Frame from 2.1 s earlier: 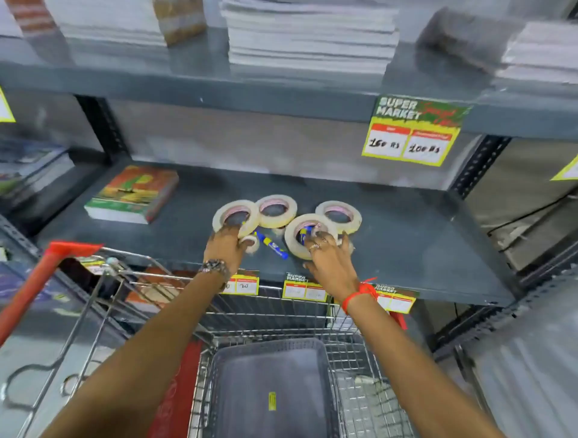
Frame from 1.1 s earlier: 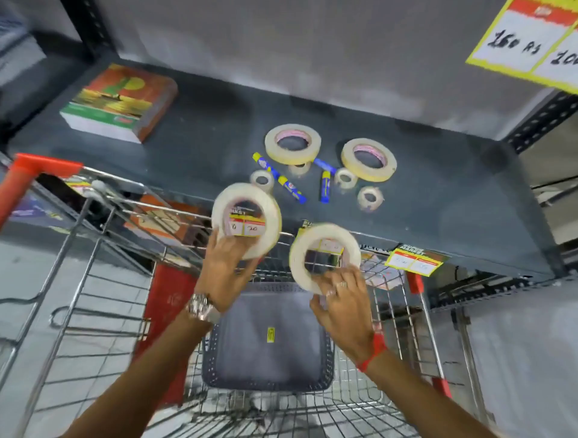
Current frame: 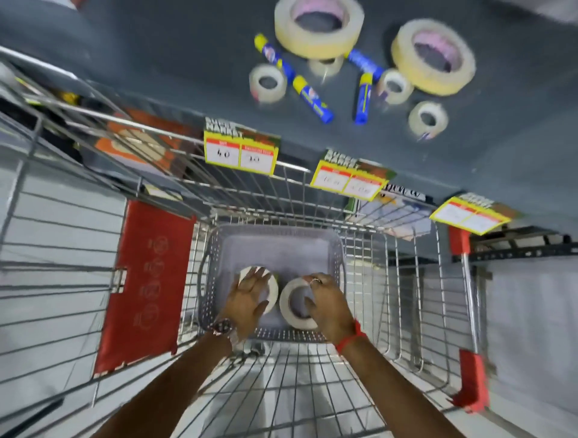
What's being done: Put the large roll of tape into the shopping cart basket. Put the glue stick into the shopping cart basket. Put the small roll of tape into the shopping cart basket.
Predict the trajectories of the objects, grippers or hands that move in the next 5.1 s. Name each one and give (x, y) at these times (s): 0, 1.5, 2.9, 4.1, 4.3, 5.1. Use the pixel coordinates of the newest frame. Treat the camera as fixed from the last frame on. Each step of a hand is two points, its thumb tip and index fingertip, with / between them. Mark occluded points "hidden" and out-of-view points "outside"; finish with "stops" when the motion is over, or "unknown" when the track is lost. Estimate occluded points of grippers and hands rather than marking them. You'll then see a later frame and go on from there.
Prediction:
blue glue stick with yellow cap: (312, 98) (276, 216) hidden (248, 249) stops
blue glue stick with yellow cap: (363, 98) (329, 234) (307, 265) stops
small roll of clear tape: (267, 83) (267, 83) (267, 83) (276, 283) (274, 304) (281, 251)
small roll of clear tape: (427, 119) (427, 119) hidden hidden (304, 298) (299, 252)
left hand: (267, 297)/(266, 269) (273, 225)/(269, 219) (300, 125)/(284, 93) (285, 294)/(274, 272) (279, 314)/(275, 287) (283, 263)/(274, 235)
right hand: (308, 296)/(305, 278) (329, 243)/(330, 234) (395, 112)/(408, 95) (302, 290)/(306, 277) (301, 303)/(305, 290) (314, 265)/(311, 247)

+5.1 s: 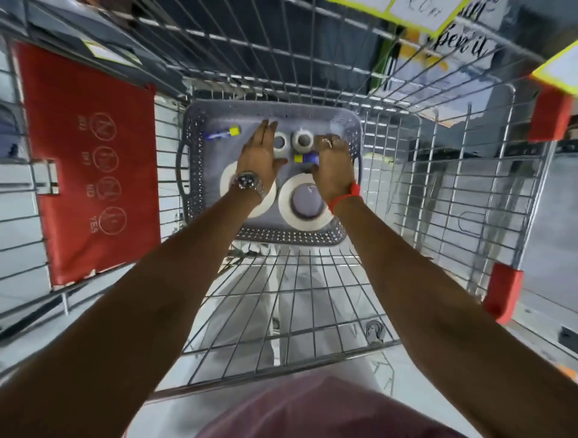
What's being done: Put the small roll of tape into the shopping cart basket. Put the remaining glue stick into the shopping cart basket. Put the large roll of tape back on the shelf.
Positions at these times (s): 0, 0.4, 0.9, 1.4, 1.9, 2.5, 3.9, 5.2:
blue glue stick with yellow cap: outside outside outside outside outside (241, 204) (235, 220) (235, 220)
small roll of clear tape: outside outside outside outside outside (279, 195) (285, 205) (285, 205)
left hand: (282, 157)/(270, 119) (309, 74)/(311, 49) outside outside outside (238, 205)/(234, 202) outside (250, 200)/(243, 167)
right hand: (322, 160)/(319, 136) (372, 64)/(368, 35) outside outside outside (286, 202)/(280, 196) outside (303, 193)/(299, 168)

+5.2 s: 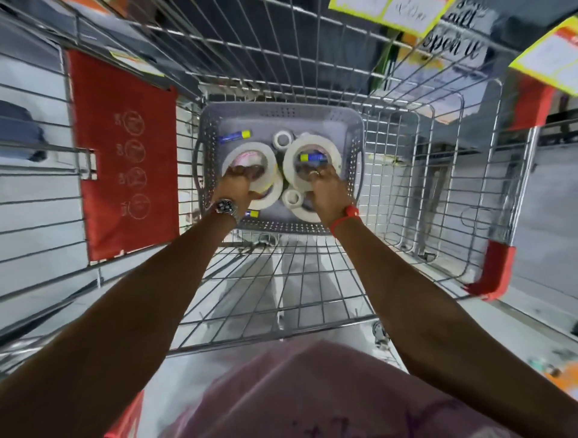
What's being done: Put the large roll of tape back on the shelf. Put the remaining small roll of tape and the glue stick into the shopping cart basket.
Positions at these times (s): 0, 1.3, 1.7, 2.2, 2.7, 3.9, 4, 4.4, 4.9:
large roll of tape: (250, 167) (252, 172) (252, 172) (252, 172) (249, 170) (367, 24) outside outside outside
large roll of tape: (312, 162) (311, 164) (311, 164) (311, 164) (308, 164) (502, 61) outside outside outside
blue glue stick with yellow cap: hidden outside outside (313, 213) (314, 203) stops
small roll of clear tape: hidden outside outside (274, 216) (283, 214) stops
left hand: (261, 193)/(254, 163) outside outside (276, 223)/(273, 209) (265, 202)/(258, 169) (355, 118)/(356, 75) (442, 58)/outside outside (475, 27)/outside
right hand: (310, 185)/(306, 163) outside outside (323, 215)/(325, 208) (318, 187)/(310, 175) (432, 134)/(450, 99) (521, 87)/(567, 36) outside (528, 77)/(537, 42)

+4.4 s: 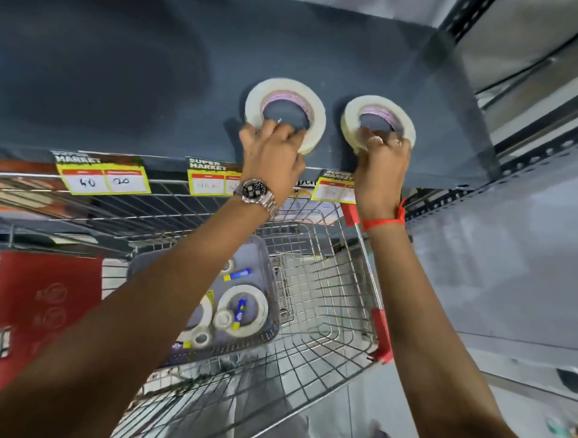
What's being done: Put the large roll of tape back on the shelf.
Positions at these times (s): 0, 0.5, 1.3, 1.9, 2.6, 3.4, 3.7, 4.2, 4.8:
large roll of tape: (193, 317) (193, 317) (185, 310) (183, 314) (164, 314) (208, 251) (288, 116) (298, 108) (300, 109)
large roll of tape: (242, 311) (242, 311) (238, 308) (228, 297) (226, 295) (265, 219) (388, 105) (381, 119) (377, 121)
large roll of tape: (285, 116) (299, 125) stops
left hand: (295, 151)/(300, 126) (263, 195)/(268, 165) (210, 335)/(195, 313) (212, 320)/(198, 315) (186, 313)/(150, 297) (222, 293)/(223, 270) (299, 167)/(299, 139) (310, 140)/(314, 115) (262, 142)/(239, 99)
right hand: (371, 152)/(367, 126) (310, 207)/(304, 192) (259, 331)/(260, 331) (222, 326)/(223, 309) (218, 314)/(219, 296) (261, 264)/(258, 241) (364, 152)/(373, 132) (366, 146)/(370, 120) (334, 173)/(327, 163)

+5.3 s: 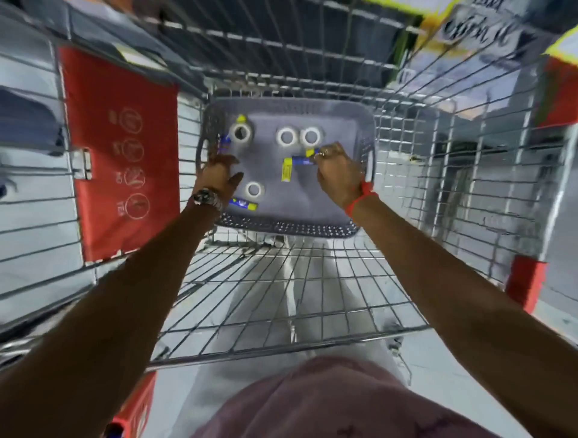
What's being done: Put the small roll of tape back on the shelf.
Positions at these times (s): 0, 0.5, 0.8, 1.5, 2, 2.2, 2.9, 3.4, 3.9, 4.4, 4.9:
small roll of clear tape: (286, 137) (286, 137) (286, 137) (286, 137) (286, 137) (286, 137) (283, 139) (284, 145) (288, 135) outside outside
small roll of clear tape: (311, 137) (306, 133) (307, 136) outside outside outside stops
small roll of clear tape: (240, 134) (240, 134) (240, 134) hidden hidden hidden (237, 134) (248, 133) (258, 145) outside outside
small roll of clear tape: (254, 190) (257, 191) (260, 180) outside outside stops
left hand: (240, 173)/(235, 159) (264, 200)/(248, 172) (265, 180)/(254, 165) outside outside outside (239, 152)/(238, 128) (251, 138)/(235, 120) (269, 160)/(258, 138) outside outside
right hand: (328, 176)/(317, 170) (312, 137)/(309, 125) (307, 140)/(310, 115) outside outside outside (285, 147)/(283, 122) (290, 148)/(284, 124) (280, 153)/(289, 129) outside outside

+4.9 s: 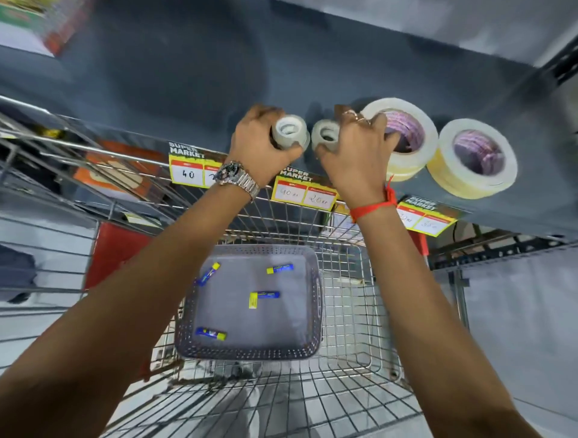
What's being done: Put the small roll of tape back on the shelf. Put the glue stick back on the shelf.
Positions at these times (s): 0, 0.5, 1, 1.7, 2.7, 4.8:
blue glue stick with yellow cap: (280, 268) (280, 268) (280, 268) (276, 278) (237, 181) hidden
blue glue stick with yellow cap: (266, 294) (266, 294) (266, 294) (261, 294) (202, 199) hidden
left hand: (304, 144)/(287, 120) (301, 151)/(292, 122) (239, 248)/(223, 220) (264, 290)/(255, 303) (217, 211)/(212, 202) (208, 331)/(211, 318)
right hand: (323, 139)/(339, 108) (320, 141)/(340, 108) (295, 255)/(284, 250) (286, 277)/(284, 268) (232, 186)/(243, 177) (220, 280)/(220, 272)

